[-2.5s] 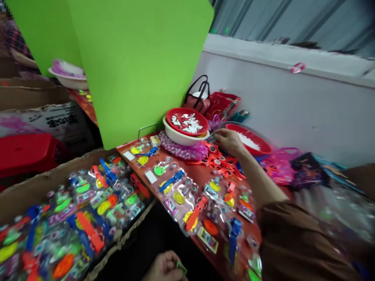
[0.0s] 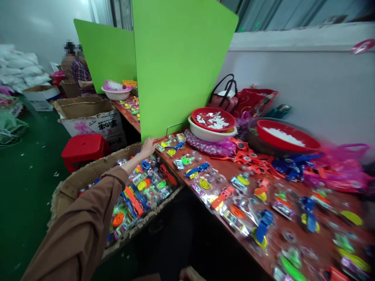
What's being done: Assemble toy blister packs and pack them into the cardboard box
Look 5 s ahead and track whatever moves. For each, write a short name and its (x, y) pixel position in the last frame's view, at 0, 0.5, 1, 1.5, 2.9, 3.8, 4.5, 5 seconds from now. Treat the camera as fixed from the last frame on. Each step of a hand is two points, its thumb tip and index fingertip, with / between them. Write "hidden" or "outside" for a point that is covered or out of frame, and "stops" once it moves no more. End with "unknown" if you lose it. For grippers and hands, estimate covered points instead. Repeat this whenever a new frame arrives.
blister pack with yellow top and blue launcher: (171, 145) (168, 145) (156, 153) (155, 193) outside outside outside outside
left hand: (159, 144)/(159, 141) (156, 143)/(156, 144) (144, 155)/(140, 154) (134, 195)/(132, 192) outside/(202, 265) outside/(206, 272) outside/(207, 273) outside/(206, 271)

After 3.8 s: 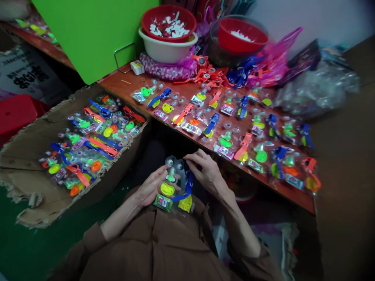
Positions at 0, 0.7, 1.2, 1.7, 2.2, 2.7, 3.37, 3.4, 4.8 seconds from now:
blister pack with yellow top and blue launcher: (175, 187) (175, 193) (174, 190) (164, 178) (155, 172) (145, 168) (145, 158) (145, 158) hidden
blister pack with green top and blue launcher: (152, 94) (152, 94) (152, 94) (152, 94) (152, 94) (152, 94) (140, 97) (140, 95) (157, 187)
left hand: (169, 171)/(173, 166) (171, 174)/(174, 166) (168, 172)/(173, 165) (154, 164)/(158, 157) (142, 157)/(148, 151) (130, 154)/(138, 149) (131, 148)/(139, 144) (131, 148)/(139, 143) (148, 172)/(154, 163)
right hand: (188, 161)/(183, 159) (170, 163)/(172, 163) (176, 162)/(170, 160) (179, 154)/(176, 153) (157, 117)/(159, 111) unknown

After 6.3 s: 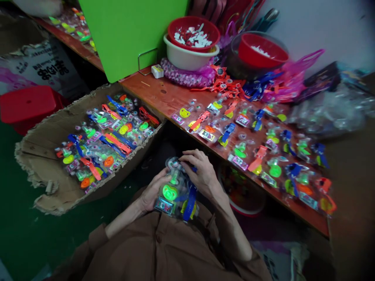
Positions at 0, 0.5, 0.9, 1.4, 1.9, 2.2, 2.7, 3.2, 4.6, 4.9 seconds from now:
right hand: (183, 162)/(178, 162) (179, 162)/(176, 165) (185, 165)/(180, 163) (196, 165)/(194, 162) (184, 169)/(183, 166) (186, 170)/(184, 167) (183, 170)/(186, 171) (182, 170)/(183, 166) (185, 160)/(187, 164) (176, 157)/(178, 163)

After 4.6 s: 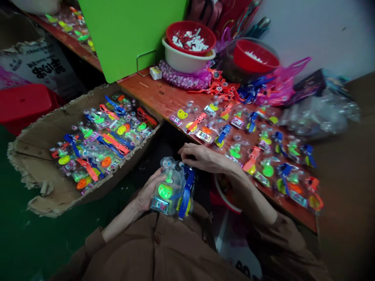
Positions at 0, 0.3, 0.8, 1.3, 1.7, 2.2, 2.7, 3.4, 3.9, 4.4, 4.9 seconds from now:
right hand: (183, 160)/(185, 164) (175, 157)/(176, 163) (180, 168)/(179, 167) (182, 164)/(183, 167) (172, 160)/(173, 163) (178, 169)/(181, 164) (179, 171)/(178, 170) (180, 169)/(179, 170) (179, 172)/(179, 170) (178, 170)/(181, 167) (180, 169)/(181, 170)

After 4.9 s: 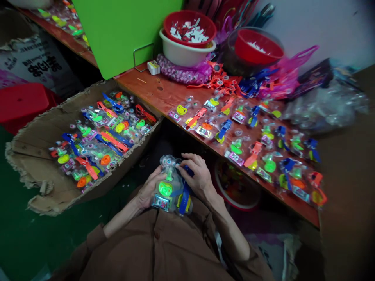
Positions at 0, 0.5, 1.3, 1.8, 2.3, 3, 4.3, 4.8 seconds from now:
blister pack with green top and blue launcher: (172, 188) (172, 187) (172, 189) (170, 185) (153, 173) (124, 167) (117, 140) (120, 131)
left hand: (167, 174)/(169, 164) (166, 174)/(169, 165) (165, 174)/(167, 164) (160, 174)/(161, 165) (141, 164)/(146, 152) (111, 157)/(119, 147) (110, 132)/(119, 125) unknown
right hand: (179, 166)/(180, 167) (183, 166)/(180, 166) (181, 163)/(181, 153) (182, 174)/(188, 161) (160, 157)/(165, 142) (131, 151)/(133, 142) (129, 126)/(132, 120) (129, 125)/(134, 120)

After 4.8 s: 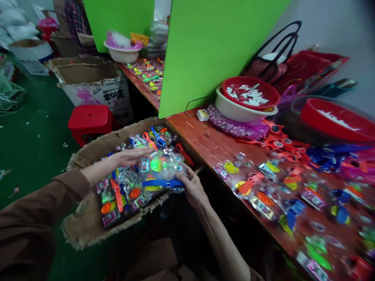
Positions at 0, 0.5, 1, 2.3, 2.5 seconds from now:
blister pack with green top and blue launcher: (162, 172) (165, 160) (176, 157) (170, 151) (169, 151)
right hand: (175, 172)/(177, 163) (182, 165)/(184, 159) (203, 188)/(206, 177) (178, 165)/(178, 152) (179, 165)/(177, 153)

